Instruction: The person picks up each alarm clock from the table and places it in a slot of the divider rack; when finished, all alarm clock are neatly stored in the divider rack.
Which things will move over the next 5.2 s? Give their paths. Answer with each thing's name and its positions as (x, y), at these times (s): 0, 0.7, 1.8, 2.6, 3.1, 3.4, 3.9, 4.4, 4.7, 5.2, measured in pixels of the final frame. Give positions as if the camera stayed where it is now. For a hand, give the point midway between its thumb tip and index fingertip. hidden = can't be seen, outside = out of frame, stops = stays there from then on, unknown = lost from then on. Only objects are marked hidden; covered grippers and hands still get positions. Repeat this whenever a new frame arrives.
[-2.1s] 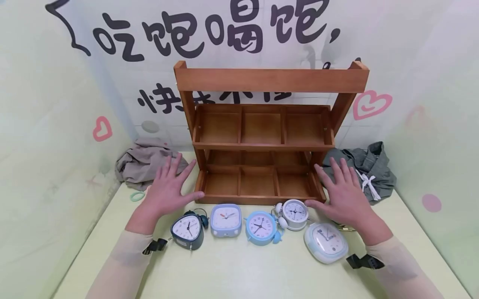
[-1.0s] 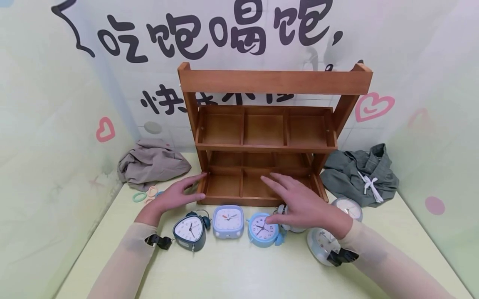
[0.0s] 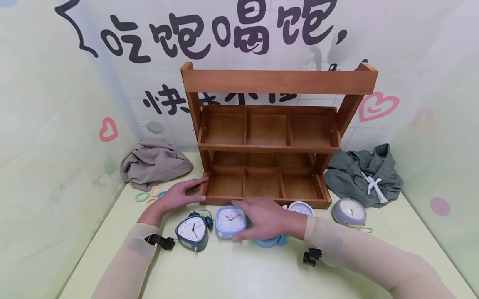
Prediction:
lavender square alarm clock: (230, 221) (230, 222) (226, 175) (226, 180) stops
right hand: (232, 220) (230, 222) (228, 176) (227, 180) (228, 182) (227, 183) (229, 181) (223, 187) (217, 201) (203, 224)

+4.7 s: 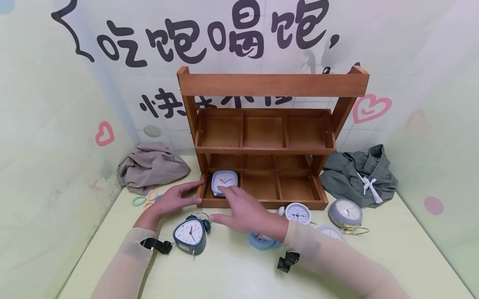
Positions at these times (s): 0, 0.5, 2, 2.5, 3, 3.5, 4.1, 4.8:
dark triangular alarm clock: (190, 234) (190, 234) (199, 233) (203, 235) (211, 218) (237, 189) (254, 178) (258, 184)
right hand: (214, 203) (201, 226) (198, 234) (201, 238) (209, 220) (235, 191) (252, 179) (256, 185)

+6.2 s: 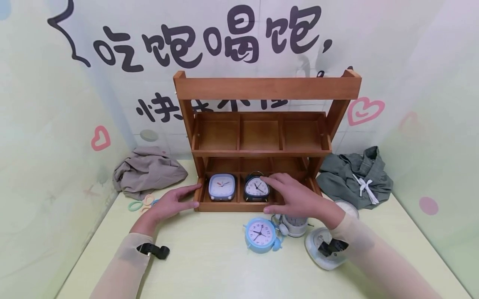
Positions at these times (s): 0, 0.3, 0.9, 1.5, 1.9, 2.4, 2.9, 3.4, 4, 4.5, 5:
light blue round twin-bell alarm clock: (260, 234) (260, 234) (259, 235) (257, 235) (257, 235) (257, 235) (256, 235) (255, 233) (271, 206) (284, 193) (295, 184)
right hand: (263, 196) (261, 214) (258, 237) (255, 235) (257, 234) (254, 236) (253, 235) (251, 234) (268, 208) (281, 194) (293, 184)

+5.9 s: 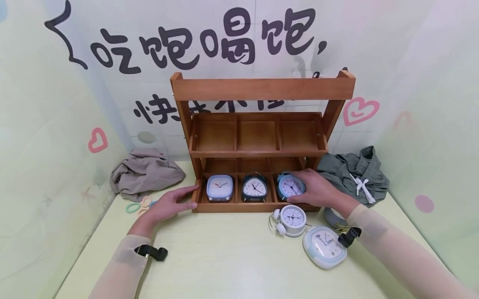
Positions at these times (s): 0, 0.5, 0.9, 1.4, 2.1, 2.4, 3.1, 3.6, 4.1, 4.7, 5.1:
white round twin-bell alarm clock: (292, 219) (292, 219) (292, 219) (292, 219) (288, 225) (281, 231) (277, 237) (277, 237) (275, 237) (260, 203) (239, 162)
right hand: (290, 187) (289, 189) (290, 187) (290, 213) (286, 225) (283, 233) (274, 238) (274, 239) (272, 239) (259, 206) (237, 165)

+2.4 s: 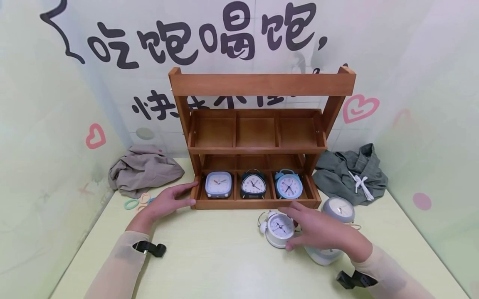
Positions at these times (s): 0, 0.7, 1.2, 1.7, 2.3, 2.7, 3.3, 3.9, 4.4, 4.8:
white round twin-bell alarm clock: (280, 228) (276, 234) (276, 235) (274, 234) (260, 200) (239, 159) (220, 125) (213, 128) stops
right hand: (282, 230) (273, 235) (273, 236) (271, 236) (258, 204) (236, 162) (216, 126) (210, 128) stops

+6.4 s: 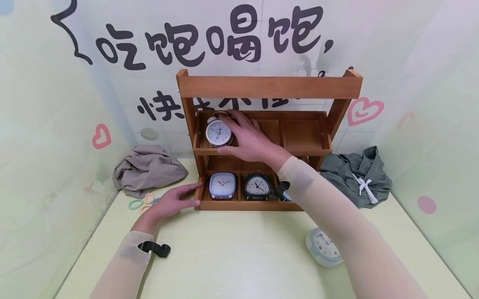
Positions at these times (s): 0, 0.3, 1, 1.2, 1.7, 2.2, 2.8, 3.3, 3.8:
pale rounded-square alarm clock with mint trim: (324, 247) (324, 247) (324, 247) (324, 247) (326, 244) (321, 244) (306, 240) (300, 239) (296, 213)
right hand: (218, 133) (236, 141) (296, 197) (306, 210) (319, 241) (318, 249) (305, 244) (299, 241) (295, 215)

